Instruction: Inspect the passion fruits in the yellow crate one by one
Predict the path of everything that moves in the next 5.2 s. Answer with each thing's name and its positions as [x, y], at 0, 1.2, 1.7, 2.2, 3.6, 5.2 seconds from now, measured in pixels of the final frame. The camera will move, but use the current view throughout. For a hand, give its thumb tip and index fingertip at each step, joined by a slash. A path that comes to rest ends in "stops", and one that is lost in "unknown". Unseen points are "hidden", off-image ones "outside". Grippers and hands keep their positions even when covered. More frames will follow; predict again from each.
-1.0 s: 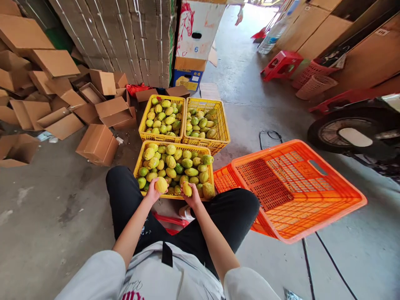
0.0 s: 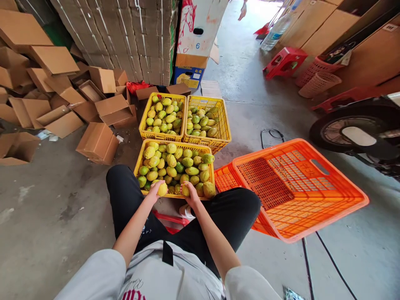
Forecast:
small yellow passion fruit: [186, 190] [200, 138] hidden hidden hidden hidden
large oblong yellow-green passion fruit: [149, 152] [149, 152] [149, 152] [149, 152] [152, 152] [161, 172]
oval yellow passion fruit: [171, 161] [171, 161] [171, 161] [171, 161] [171, 157] [181, 178]
left hand: [164, 180]/[163, 182] [164, 182]/[162, 185] [166, 180]/[161, 182] [154, 130]/[152, 129] [156, 158]/[154, 149] [162, 163]/[167, 169]
right hand: [184, 183]/[186, 182] [203, 139]/[202, 140] [172, 196]/[174, 193] [175, 194]/[173, 195] [168, 170]/[167, 166] [183, 176]/[181, 172]

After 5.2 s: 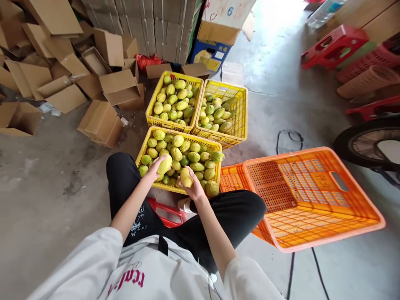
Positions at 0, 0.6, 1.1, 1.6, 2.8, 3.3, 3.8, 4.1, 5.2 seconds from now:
large oblong yellow-green passion fruit: [164, 164] [159, 178] [166, 181] [170, 180] [170, 154] [176, 151] [175, 151] [175, 152] hidden
oval yellow passion fruit: [186, 178] [194, 190] [190, 189] [184, 188] [211, 150] [203, 146] [200, 145] [197, 148] hidden
left hand: [167, 156]/[171, 161] [158, 170]/[166, 171] [166, 171]/[169, 173] [167, 173]/[172, 175] [176, 144]/[177, 145] [175, 141]/[182, 146] [180, 140]/[179, 140] [177, 141]/[180, 145] unknown
right hand: [188, 172]/[185, 167] [195, 175]/[189, 171] [193, 179]/[189, 177] [189, 175]/[185, 177] [205, 140]/[199, 144] [193, 142]/[191, 142] [195, 141]/[197, 143] [192, 145]/[194, 147] unknown

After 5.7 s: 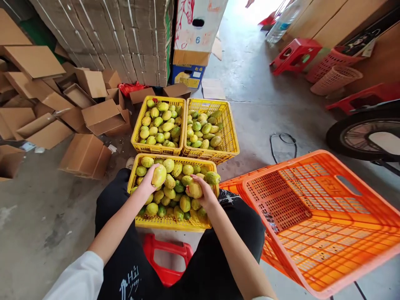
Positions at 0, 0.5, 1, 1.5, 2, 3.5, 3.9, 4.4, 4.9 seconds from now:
large oblong yellow-green passion fruit: [159, 176] [164, 176] [165, 176] [168, 179] [166, 174] stops
oval yellow passion fruit: [195, 189] [190, 182] [192, 178] [191, 179] hidden [193, 180] stops
left hand: [158, 163]/[158, 166] [163, 165]/[169, 168] [164, 164]/[166, 167] [168, 167]/[171, 168] [166, 162]/[167, 164] [164, 160]/[172, 163] [168, 162]/[169, 162] [164, 161]/[173, 161] [169, 162]/[172, 164]

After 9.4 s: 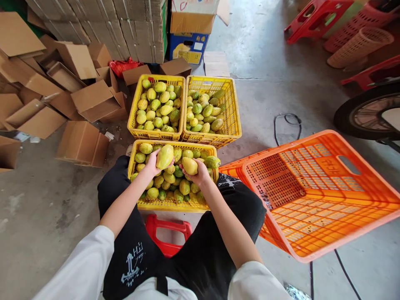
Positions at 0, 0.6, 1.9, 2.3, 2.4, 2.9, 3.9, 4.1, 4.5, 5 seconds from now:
right hand: [190, 156]/[190, 157] [187, 155]/[191, 157] [187, 157]/[184, 158] [186, 157]/[182, 157] [184, 157]/[182, 159] [187, 160]/[183, 158] [189, 156]/[187, 157] [189, 155]/[185, 157] [186, 158]/[182, 160] [183, 158]/[186, 158]

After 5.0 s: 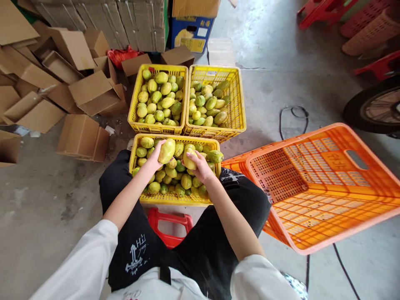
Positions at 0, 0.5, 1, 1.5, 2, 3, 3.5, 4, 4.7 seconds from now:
right hand: [185, 152]/[188, 153] [190, 149]/[189, 151] [186, 150]/[188, 152] [192, 151]/[185, 154] [187, 150]/[186, 154] [192, 152]/[188, 153] stops

